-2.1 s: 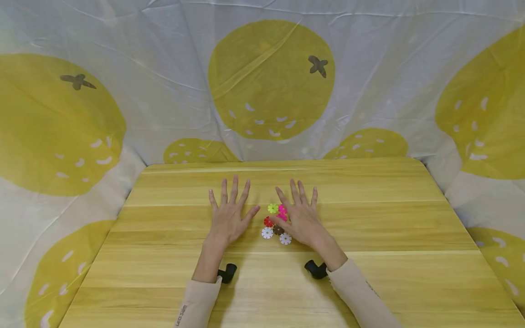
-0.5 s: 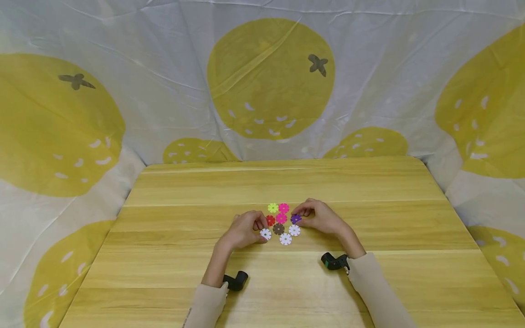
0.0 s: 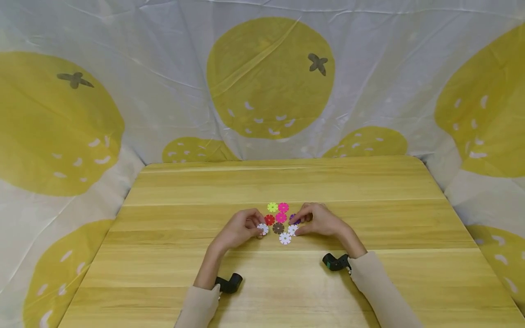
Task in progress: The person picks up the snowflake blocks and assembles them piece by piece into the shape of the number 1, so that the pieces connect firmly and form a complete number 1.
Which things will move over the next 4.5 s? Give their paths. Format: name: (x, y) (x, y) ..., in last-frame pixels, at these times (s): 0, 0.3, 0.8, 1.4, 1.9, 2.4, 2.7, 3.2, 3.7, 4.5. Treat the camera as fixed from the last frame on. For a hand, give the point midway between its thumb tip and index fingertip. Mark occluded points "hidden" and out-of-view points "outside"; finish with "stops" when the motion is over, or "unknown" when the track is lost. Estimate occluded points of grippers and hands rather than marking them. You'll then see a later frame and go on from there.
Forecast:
white snowflake block: (263, 229) (262, 222) (267, 218) (267, 218) (267, 218) (266, 218) (266, 216) (263, 216) (257, 215) (256, 216)
white snowflake block: (293, 230) (294, 229) (279, 219) (277, 218) (275, 218) (271, 219) (272, 216) (273, 216) (267, 213) (265, 215)
left hand: (258, 229) (256, 222) (262, 219) (262, 218) (261, 218) (261, 218) (261, 216) (269, 217) (262, 215) (260, 215)
right hand: (287, 230) (289, 229) (276, 219) (272, 217) (271, 218) (269, 219) (268, 215) (270, 213) (278, 235) (279, 238)

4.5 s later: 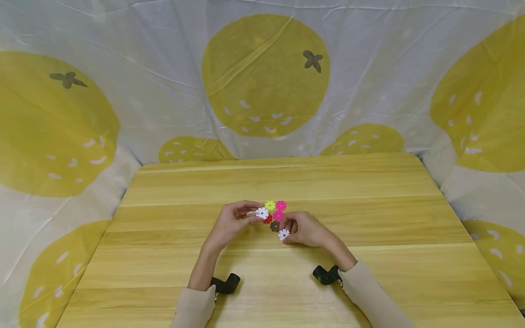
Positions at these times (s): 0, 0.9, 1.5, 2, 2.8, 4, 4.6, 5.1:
white snowflake block: (253, 214) (254, 212) (254, 212) (253, 212) (250, 213) (242, 216) stops
white snowflake block: (262, 213) (263, 213) (262, 213) (261, 212) (259, 213) (249, 215) stops
white snowflake block: (284, 235) (274, 213) (269, 214) (267, 213) (267, 214) (257, 214) stops
right hand: (276, 237) (268, 214) (267, 214) (265, 212) (264, 211) (281, 218) (270, 226) (271, 230)

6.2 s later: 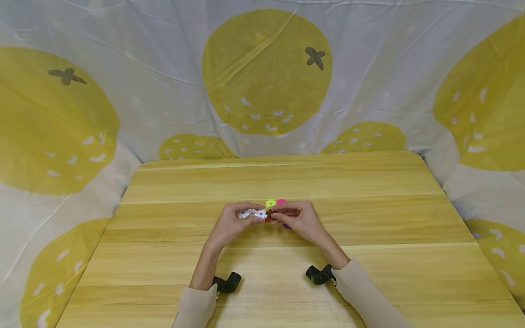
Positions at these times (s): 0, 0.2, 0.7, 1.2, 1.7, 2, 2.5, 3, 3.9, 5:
purple snowflake block: (287, 226) (287, 226) (287, 226) (287, 226) (287, 226) (287, 226) (289, 223) (288, 223) (289, 223) (274, 213)
right hand: (266, 214) (265, 214) (264, 213) (267, 213) (265, 211) (272, 209) (285, 220) (282, 226) (283, 225) (268, 212)

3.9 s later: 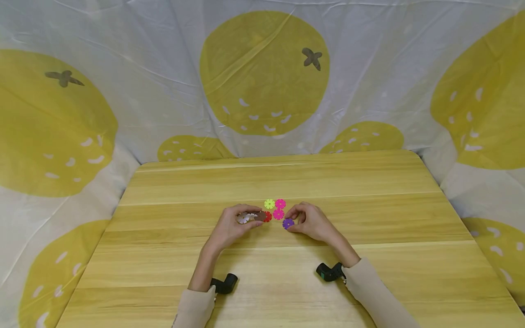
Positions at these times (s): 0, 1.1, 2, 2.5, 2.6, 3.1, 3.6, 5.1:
white snowflake block: (253, 216) (254, 216) (252, 216) (249, 215) (249, 215) (250, 217) (246, 215) (239, 220)
brown snowflake block: (261, 216) (261, 216) (258, 216) (256, 214) (256, 214) (257, 213) (253, 211) (246, 216)
purple snowflake block: (288, 223) (272, 213) (265, 214) (263, 213) (263, 213) (265, 214) (261, 212) (255, 217)
right hand: (282, 226) (267, 212) (260, 215) (258, 213) (258, 213) (261, 212) (258, 210) (272, 216)

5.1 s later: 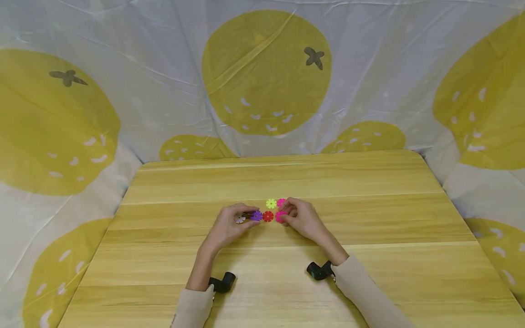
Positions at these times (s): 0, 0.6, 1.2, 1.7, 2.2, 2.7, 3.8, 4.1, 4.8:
brown snowflake block: (248, 215) (248, 215) (248, 215) (245, 216) (246, 214) (245, 216) (236, 218) stops
purple snowflake block: (257, 216) (258, 216) (257, 216) (254, 217) (255, 214) (252, 214) (242, 215) stops
pink snowflake block: (280, 216) (269, 215) (265, 216) (262, 216) (263, 215) (261, 213) (251, 215) stops
right hand: (273, 216) (263, 214) (261, 216) (257, 216) (259, 213) (258, 211) (261, 217) (262, 219) (264, 213)

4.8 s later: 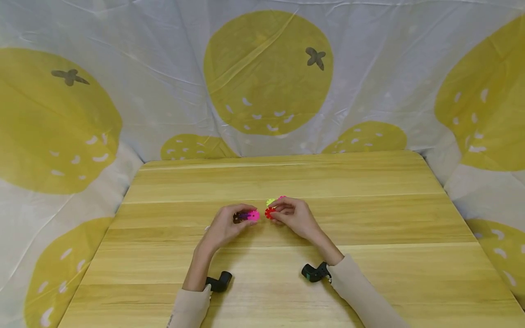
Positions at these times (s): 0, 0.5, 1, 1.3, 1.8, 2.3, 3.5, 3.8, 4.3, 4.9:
white snowflake block: hidden hidden hidden hidden hidden hidden (217, 220) (216, 220) (206, 225) (206, 226)
red snowflake block: (270, 212) (266, 213) (266, 212) (265, 214) (266, 213) (265, 214) (266, 215) (264, 213) (257, 211) (256, 212)
left hand: (251, 218) (253, 217) (253, 217) (253, 217) (256, 216) (256, 217) (259, 216) (261, 214) (252, 212) (252, 213)
right hand: (264, 212) (262, 213) (263, 211) (262, 212) (263, 211) (260, 212) (264, 212) (263, 210) (277, 204) (278, 201)

